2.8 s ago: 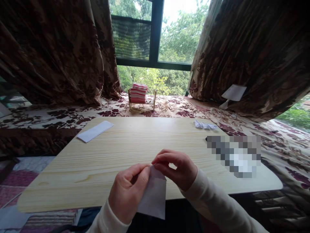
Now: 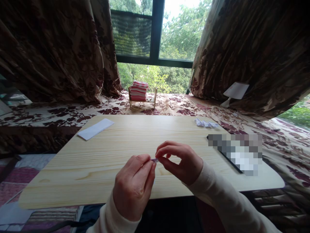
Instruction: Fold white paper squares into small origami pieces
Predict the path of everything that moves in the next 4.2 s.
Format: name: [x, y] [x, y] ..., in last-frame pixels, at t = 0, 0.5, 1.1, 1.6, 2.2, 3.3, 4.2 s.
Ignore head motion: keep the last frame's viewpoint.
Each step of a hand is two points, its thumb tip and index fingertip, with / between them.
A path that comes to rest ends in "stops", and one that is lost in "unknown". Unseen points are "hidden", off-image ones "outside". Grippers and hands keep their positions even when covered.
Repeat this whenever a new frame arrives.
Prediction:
white origami paper square: [154, 161] [155, 178] [150, 178] [155, 178] [159, 174] [158, 173] [158, 175]
left hand: [153, 166]/[158, 163] [153, 165]/[155, 166] [147, 157]/[150, 154] [149, 159]/[151, 157] [153, 166]/[147, 148] [149, 156]/[150, 161] [146, 167]/[151, 165]
right hand: [160, 159]/[155, 162] [161, 154]/[158, 159] [159, 151]/[154, 156] [159, 163]/[155, 158] [160, 157]/[159, 161] [158, 163]/[156, 160] [162, 166]/[158, 164]

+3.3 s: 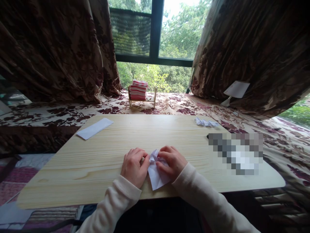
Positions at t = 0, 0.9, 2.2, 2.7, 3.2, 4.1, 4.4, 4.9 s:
white origami paper square: [157, 172] [157, 175] [157, 177] [158, 177] [162, 174] [159, 179] stops
left hand: [148, 156]/[149, 161] [145, 167]/[150, 164] [151, 171]/[155, 163] [155, 182]/[158, 169] [158, 181]/[158, 166] [153, 183]/[155, 168] stops
right hand: [157, 162]/[155, 160] [162, 166]/[157, 163] [158, 169]/[155, 163] [157, 170]/[154, 168] [159, 160]/[156, 163] [149, 158]/[148, 160] [147, 157]/[148, 159] [150, 158]/[147, 158]

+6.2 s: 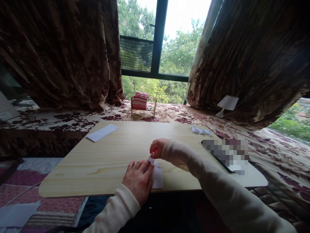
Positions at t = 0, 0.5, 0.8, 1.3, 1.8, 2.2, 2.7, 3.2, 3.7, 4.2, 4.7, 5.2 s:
white origami paper square: [156, 175] [155, 176] [156, 176] [156, 176] [156, 175] [157, 175] [157, 175] [158, 175] [152, 182] [156, 180] stops
left hand: [150, 179]/[155, 166] [150, 178]/[155, 167] [149, 178]/[155, 166] [149, 178]/[156, 166] [149, 177]/[155, 166] [150, 177]/[156, 166] [149, 177]/[156, 166] [153, 181]/[155, 167] [148, 193]/[151, 174] [160, 188]/[154, 168] [159, 189]/[152, 168] [157, 192]/[151, 170]
right hand: [152, 156]/[151, 154] [151, 160]/[152, 157] [160, 151]/[153, 149] [151, 160]/[149, 159] [152, 155]/[150, 154] [150, 160]/[148, 158] [150, 157]/[150, 155] [161, 167]/[158, 164] [159, 177]/[155, 172] [158, 186]/[153, 172] [158, 169]/[150, 163] [152, 168]/[148, 167]

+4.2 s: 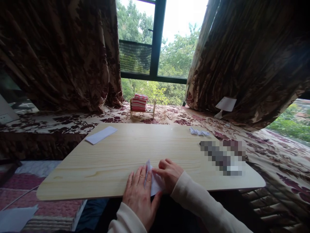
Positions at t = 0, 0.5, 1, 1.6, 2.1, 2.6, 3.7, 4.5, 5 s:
right hand: [156, 187]/[152, 174] [157, 170]/[148, 165] [150, 170]/[146, 169] [146, 171]/[144, 167] [146, 176]/[144, 174] [148, 177]/[143, 171] [150, 175]/[142, 169] [152, 174]/[147, 170] [148, 170]/[146, 168]

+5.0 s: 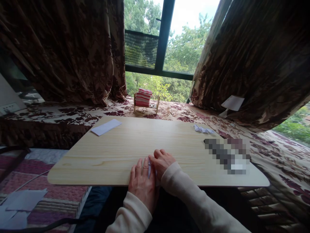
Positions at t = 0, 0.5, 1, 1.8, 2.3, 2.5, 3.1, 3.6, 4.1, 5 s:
white origami paper square: [153, 172] [155, 175] [155, 172] [153, 177] [156, 174] [158, 187] [157, 203] [156, 196] [158, 200] [161, 210]
left hand: [157, 181]/[153, 162] [154, 186]/[155, 166] [162, 182]/[156, 161] [149, 165]/[151, 160] [150, 165]/[152, 161] [153, 174]/[155, 170] [153, 195]/[157, 199] [149, 200]/[157, 184] [157, 193]/[162, 190] [159, 189]/[164, 189]
right hand: [152, 163]/[151, 161] [158, 165]/[155, 164] [157, 170]/[154, 161] [157, 164]/[155, 162] [172, 158]/[165, 156] [158, 166]/[161, 164] [160, 184]/[157, 177] [170, 191]/[168, 192] [171, 188]/[169, 179] [167, 186]/[161, 182]

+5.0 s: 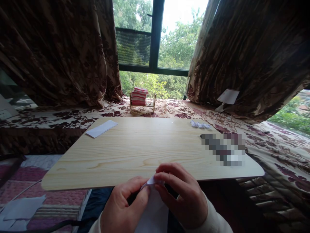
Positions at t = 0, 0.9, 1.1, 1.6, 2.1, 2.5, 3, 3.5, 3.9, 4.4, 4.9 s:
white origami paper square: [154, 208] [151, 208] [151, 210] [153, 208] [152, 200] [151, 201] [151, 202] [154, 198] [155, 195] [157, 199] [157, 184]
left hand: [152, 187]/[158, 187] [152, 187]/[158, 183] [152, 188]/[159, 183] [152, 187]/[158, 180] [151, 188]/[159, 179] [147, 188]/[154, 185] [147, 187]/[158, 180] [146, 177]/[153, 181] [146, 176]/[153, 179] [150, 177]/[151, 176] [149, 174]/[152, 172]
right hand: [160, 183]/[153, 180] [159, 182]/[153, 177] [159, 182]/[153, 181] [161, 183]/[154, 183] [163, 183]/[152, 181] [165, 184]/[158, 181] [156, 179]/[157, 183] [161, 176]/[161, 185] [161, 182]/[156, 185] [166, 176]/[156, 175] [174, 173]/[170, 166]

